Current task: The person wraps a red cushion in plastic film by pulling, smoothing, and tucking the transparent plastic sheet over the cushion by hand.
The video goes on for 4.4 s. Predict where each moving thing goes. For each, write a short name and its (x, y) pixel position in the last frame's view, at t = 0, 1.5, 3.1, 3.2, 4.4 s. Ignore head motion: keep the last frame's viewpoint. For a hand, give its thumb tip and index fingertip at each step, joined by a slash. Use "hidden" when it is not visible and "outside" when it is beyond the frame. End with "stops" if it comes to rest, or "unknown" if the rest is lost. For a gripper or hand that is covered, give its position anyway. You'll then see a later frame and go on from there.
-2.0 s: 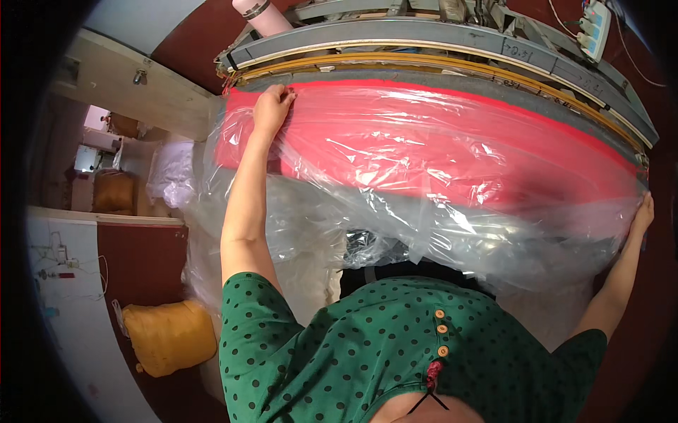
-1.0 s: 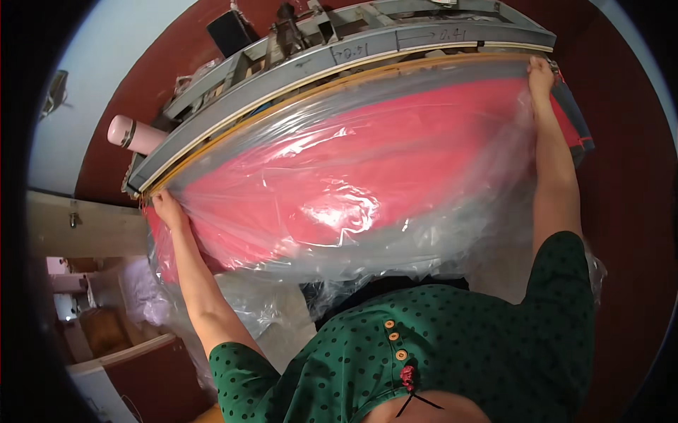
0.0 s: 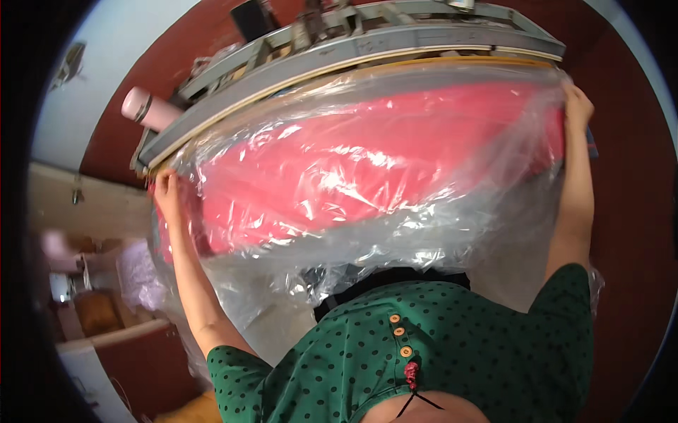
transparent plastic sheet: (376, 185) (390, 218) (382, 192) (383, 189) (390, 225)
left hand: (174, 172)/(175, 172) (256, 197)/(257, 200) (218, 128)/(221, 132) (217, 127)/(220, 131) (282, 145)/(274, 155)
right hand: (567, 84)/(568, 85) (521, 109)/(520, 111) (505, 65)/(505, 68) (498, 61)/(500, 64) (544, 170)/(552, 168)

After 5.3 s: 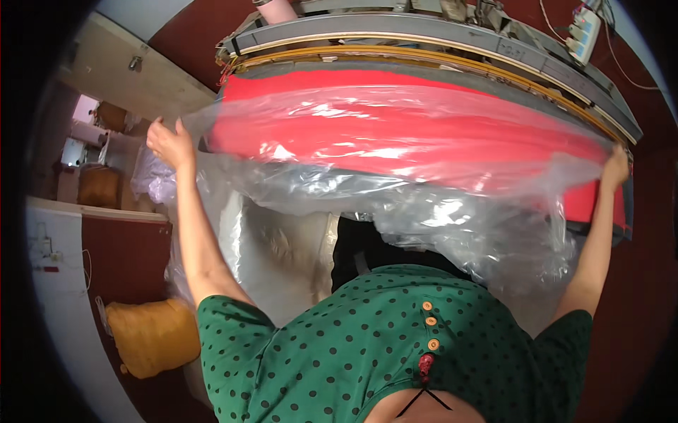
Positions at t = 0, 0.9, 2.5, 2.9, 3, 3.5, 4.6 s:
transparent plastic sheet: (408, 169) (340, 181) (291, 218) (381, 186) (423, 202) (511, 213) (525, 211)
left hand: (170, 117)/(164, 121) (171, 177)/(174, 176) (106, 235)/(104, 224) (281, 314)/(284, 303) (284, 288)/(291, 280) (524, 131)/(517, 109) (509, 181)/(515, 182)
right hand: (618, 148)/(616, 144) (634, 173)/(638, 182) (322, 75)/(307, 68) (507, 122)/(485, 108) (539, 145)/(521, 129) (590, 225)/(591, 204) (604, 169)/(605, 172)

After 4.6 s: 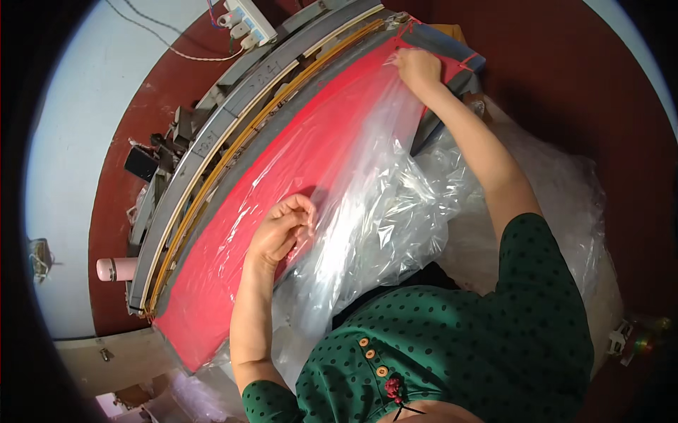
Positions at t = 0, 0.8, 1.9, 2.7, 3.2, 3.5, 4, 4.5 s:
transparent plastic sheet: (360, 201) (365, 224) (287, 274) (309, 259) (306, 236) (301, 234) (290, 254) (285, 271)
left hand: (306, 217)/(310, 212) (286, 294)/(287, 281) (190, 336)/(179, 334) (196, 263)/(192, 264) (161, 280)/(168, 283) (162, 282)/(164, 286) (158, 295)/(157, 295) (218, 322)/(199, 317)
right hand: (395, 61)/(401, 61) (411, 46)/(418, 43) (443, 41)/(450, 40) (482, 29)/(479, 27) (358, 33)/(364, 32) (369, 30)/(378, 31) (279, 52)/(284, 36) (337, 87)/(342, 86)

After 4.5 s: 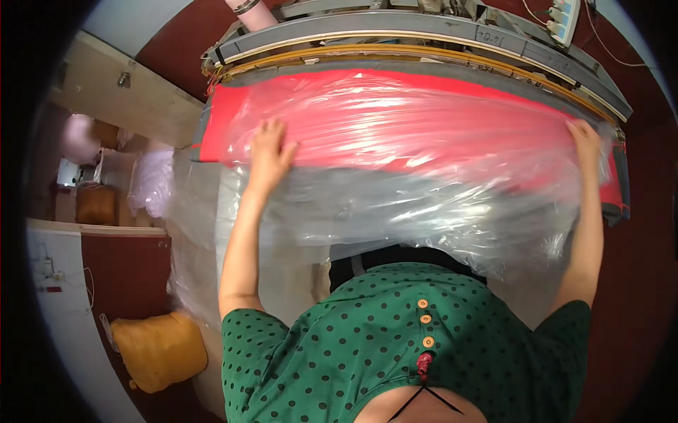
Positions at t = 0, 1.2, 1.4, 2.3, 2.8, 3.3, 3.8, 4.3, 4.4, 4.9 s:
transparent plastic sheet: (418, 174) (440, 180) (449, 182) (454, 165) (475, 176) (461, 192) (437, 164) (464, 168) (459, 170) (455, 183)
left hand: (294, 144)/(281, 121) (301, 75)/(296, 75) (312, 72)/(302, 71) (263, 63)/(263, 67) (256, 77)/(256, 76) (372, 261)/(373, 248) (181, 97)/(196, 73) outside (431, 6)/outside (398, 159)/(400, 160)
right hand: (570, 123)/(570, 125) (605, 168)/(607, 174) (608, 170)/(608, 176) (586, 105)/(587, 113) (626, 146)/(633, 147) (612, 148)/(614, 150) (515, 33)/(514, 38) (484, 9)/outside (453, 25)/outside (556, 28)/(546, 26)

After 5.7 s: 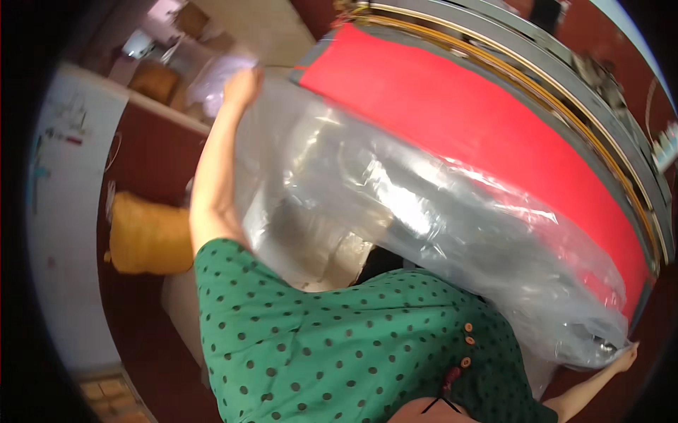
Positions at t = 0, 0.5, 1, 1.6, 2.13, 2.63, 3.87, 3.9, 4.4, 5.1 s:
transparent plastic sheet: (424, 211) (447, 204) (531, 251) (552, 268) (492, 231) (497, 219) (481, 219) (484, 222) (527, 222) (535, 215)
left hand: (257, 79)/(254, 79) (341, 45)/(329, 36) (457, 40)/(459, 39) (554, 348)/(560, 347) (437, 205)/(436, 172) (225, 48)/(228, 44) (412, 72)/(405, 69) (414, 73)/(407, 69) (378, 31)/(379, 38) (381, 24)/(389, 26)
right hand: (636, 340)/(633, 344) (643, 293)/(640, 303) (643, 282)/(643, 284) (642, 283)/(638, 286) (644, 281)/(641, 285) (642, 284)/(638, 288) (642, 333)/(642, 328) (641, 335)/(641, 330) (655, 258)/(652, 261) (658, 261)/(656, 260)

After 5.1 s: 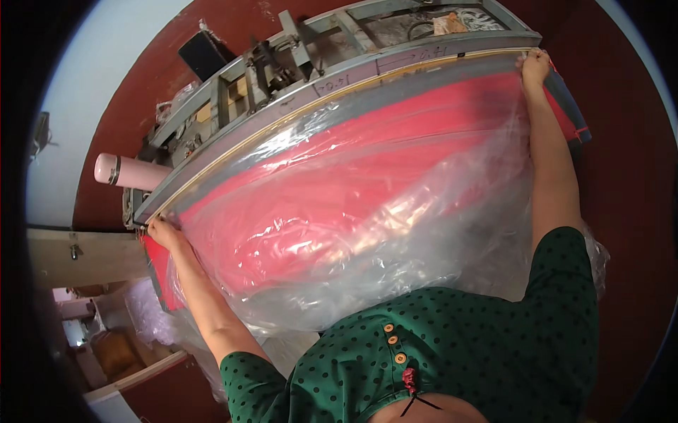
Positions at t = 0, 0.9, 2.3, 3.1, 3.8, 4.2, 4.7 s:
transparent plastic sheet: (366, 211) (283, 300) (271, 269) (418, 213) (395, 252) (355, 234) (287, 303)
left hand: (156, 215)/(161, 212) (173, 309)/(169, 305) (125, 282)/(122, 282) (286, 165)/(293, 154) (208, 391)/(204, 373) (290, 375)/(264, 344) (142, 358)/(149, 360)
right hand: (531, 48)/(528, 51) (194, 223)/(174, 202) (543, 74)/(539, 74) (540, 81)/(548, 84) (544, 81)/(551, 84) stops

